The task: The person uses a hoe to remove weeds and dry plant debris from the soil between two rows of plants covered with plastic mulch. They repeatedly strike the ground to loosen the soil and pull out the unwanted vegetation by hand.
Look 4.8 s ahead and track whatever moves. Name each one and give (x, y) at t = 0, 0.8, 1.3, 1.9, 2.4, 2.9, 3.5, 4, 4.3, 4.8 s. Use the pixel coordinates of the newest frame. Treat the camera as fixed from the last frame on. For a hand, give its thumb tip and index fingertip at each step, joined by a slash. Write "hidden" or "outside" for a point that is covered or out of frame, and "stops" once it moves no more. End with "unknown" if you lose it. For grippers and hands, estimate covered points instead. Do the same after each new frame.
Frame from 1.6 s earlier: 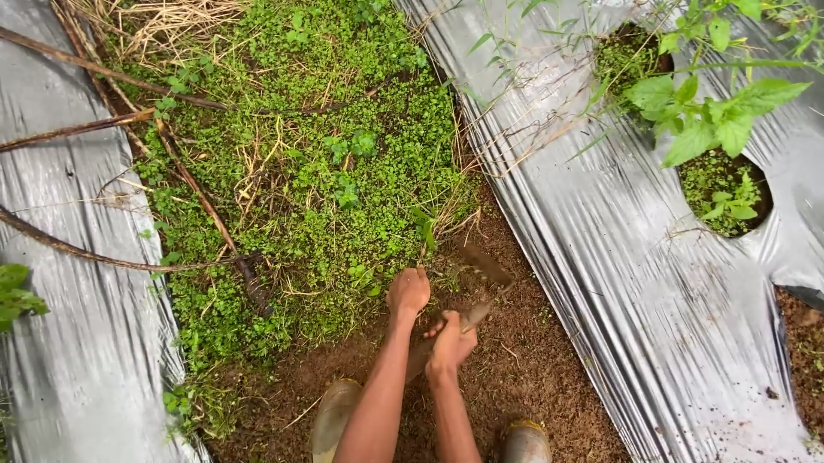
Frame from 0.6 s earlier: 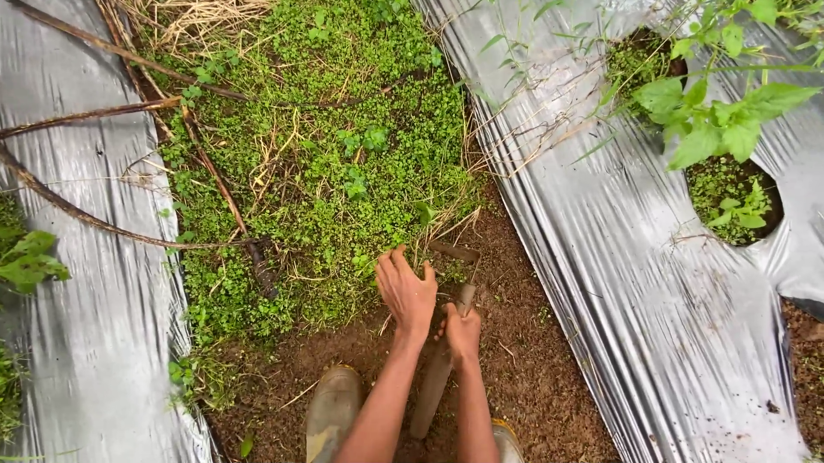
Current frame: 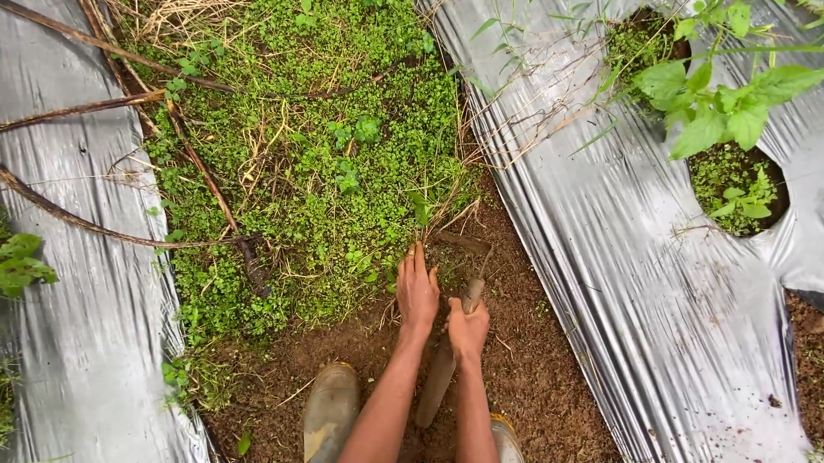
short hoe with wooden handle: (469, 306) (440, 316) (457, 313) (446, 312) (479, 287) (489, 291) (465, 305) (434, 313) (468, 302) (457, 307)
left hand: (432, 270)/(419, 245) (404, 274)/(403, 257) (407, 267)/(399, 240) (419, 263)/(415, 241) (412, 263)/(417, 248) (412, 268)/(418, 255) (413, 270)/(417, 258) (401, 270)/(407, 258) stops
right hand: (455, 303)/(455, 310) (421, 312)/(422, 320) (441, 301)/(444, 306) (424, 307)/(426, 315) (458, 282)/(459, 283) (470, 283)/(472, 288) (450, 299)/(447, 301) (419, 309)/(419, 316) (454, 291)/(454, 295) (439, 299)/(439, 301)

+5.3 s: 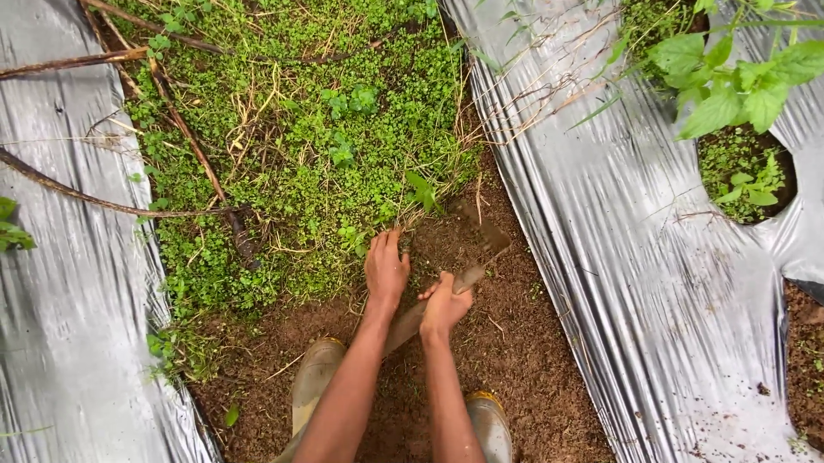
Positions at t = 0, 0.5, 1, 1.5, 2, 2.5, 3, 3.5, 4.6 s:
short hoe with wooden handle: (458, 284) (447, 285) (459, 282) (460, 278) (454, 274) (487, 279) (426, 305) (429, 294) (413, 298)
left hand: (407, 254)/(399, 231) (383, 260)/(379, 234) (416, 247)/(396, 237) (397, 256)/(386, 242) (385, 251)/(377, 228) (438, 271)/(435, 263) (376, 253)/(375, 246) (367, 267)/(372, 251) (341, 268)/(339, 254)
right hand: (442, 275)/(443, 279) (431, 279)/(430, 281) (442, 275)/(442, 279) (444, 270)/(444, 274) (435, 269)/(435, 270) (468, 271)/(476, 283) (409, 297)/(411, 299) (415, 295)/(415, 297) (398, 297)/(400, 295)

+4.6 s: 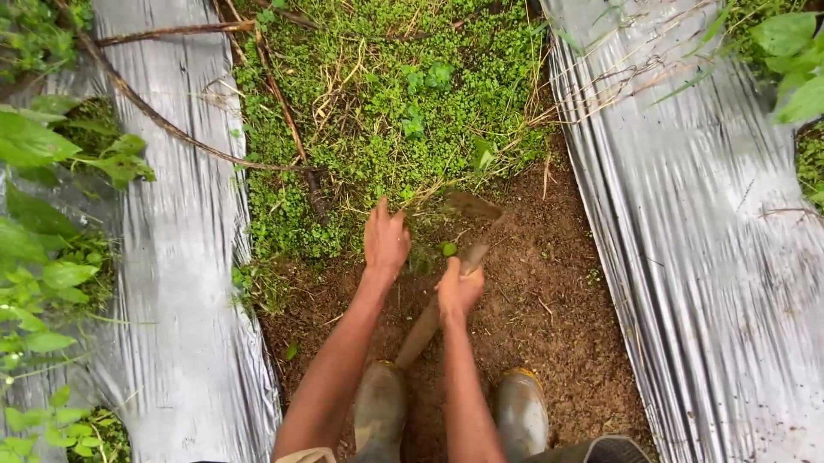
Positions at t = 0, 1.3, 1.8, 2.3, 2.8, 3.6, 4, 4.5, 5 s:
short hoe with wooden handle: (466, 268) (410, 284) (434, 290) (460, 283) (440, 285) (460, 271) stops
left hand: (403, 230)/(402, 217) (419, 246)/(407, 228) (427, 257)/(449, 247) (420, 242)/(435, 240) (410, 242)/(415, 241) (400, 253)/(408, 247) (395, 253)/(400, 251) (387, 251)/(394, 242) (393, 252)/(402, 243)
right hand: (452, 265)/(453, 264) (398, 280)/(397, 280) (420, 286)/(418, 288) (448, 275)/(445, 278) (428, 276)/(428, 281) (450, 255)/(451, 256) (440, 254)/(439, 256) stops

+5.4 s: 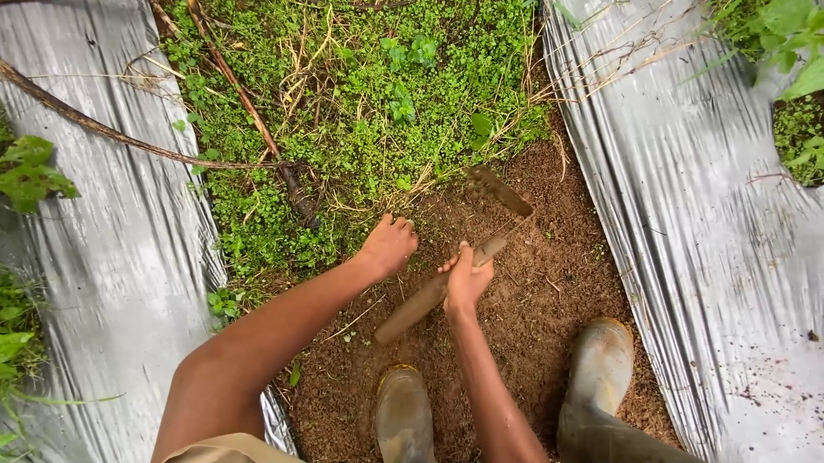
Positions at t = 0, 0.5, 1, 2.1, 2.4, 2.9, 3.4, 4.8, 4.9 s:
short hoe with wooden handle: (476, 258) (479, 256) (466, 260) (472, 272) (483, 263) (463, 265) (435, 286) (423, 303) (425, 301)
left hand: (401, 254)/(407, 242) (401, 255)/(407, 245) (400, 253)/(407, 244) (430, 243)/(429, 222) (433, 229)/(425, 216) (427, 217)/(426, 233) (406, 234)/(407, 233) (394, 230)/(392, 230) (394, 234)/(398, 234)
right hand: (463, 246)/(461, 245) (463, 245)/(462, 245) (451, 255)/(448, 255) (456, 264)/(457, 269) (464, 256)/(466, 261) (445, 263)/(444, 265) (421, 279)/(419, 279) (408, 298)/(408, 300) (411, 298)/(410, 300)

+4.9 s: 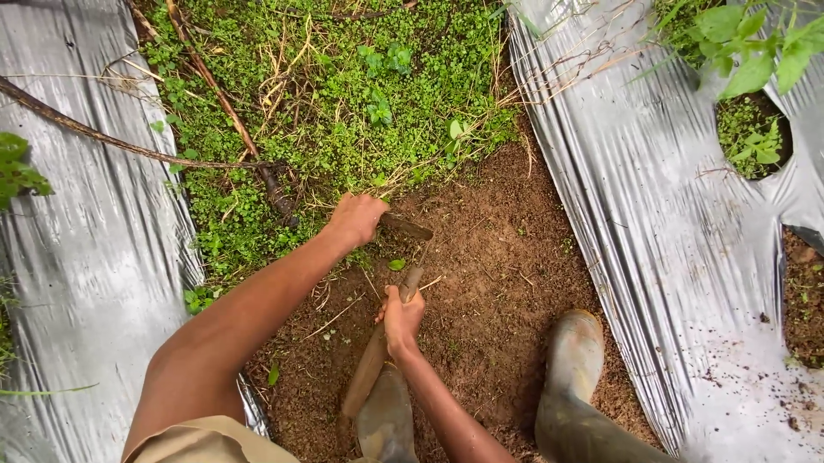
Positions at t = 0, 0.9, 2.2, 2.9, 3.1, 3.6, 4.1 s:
short hoe with wooden handle: (404, 295) (413, 284) (429, 272) (421, 280) (436, 266) (416, 278) (427, 269)
left hand: (373, 231)/(377, 231) (375, 231)/(371, 222) (372, 228)/(367, 225) (369, 267)/(382, 243) (373, 255)/(380, 245) (364, 265)/(370, 258) (385, 267)/(385, 253)
right hand: (390, 292)/(389, 294) (397, 284)/(399, 289) (415, 271)/(416, 274) (402, 274)/(405, 281) (422, 253)/(423, 261) (401, 268)/(400, 272) (410, 265)/(411, 268)

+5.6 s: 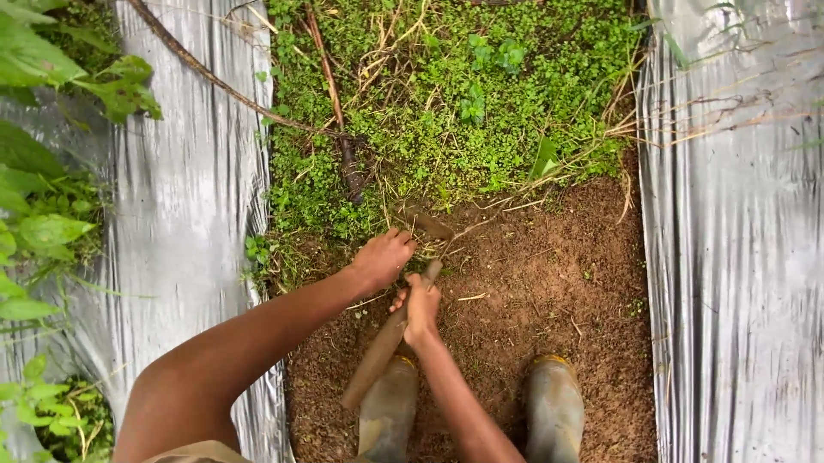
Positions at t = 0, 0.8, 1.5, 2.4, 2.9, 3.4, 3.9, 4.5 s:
short hoe with wooden handle: (422, 283) (446, 268) (433, 273) (444, 287) (454, 294) (440, 309) (452, 299) (463, 294)
left hand: (395, 256)/(407, 250) (391, 295)/(377, 277) (398, 242)/(388, 234) (401, 249)/(395, 240) (397, 259)/(390, 242) (372, 279)/(375, 269) (393, 285)/(374, 271) (429, 278)/(421, 250)
right hand: (406, 277)/(406, 280) (432, 258)/(434, 260) (416, 273)/(417, 282) (427, 285)/(425, 292) (439, 285)/(435, 295) (431, 295)/(420, 303) (438, 286)/(443, 292) (447, 284)/(450, 289)

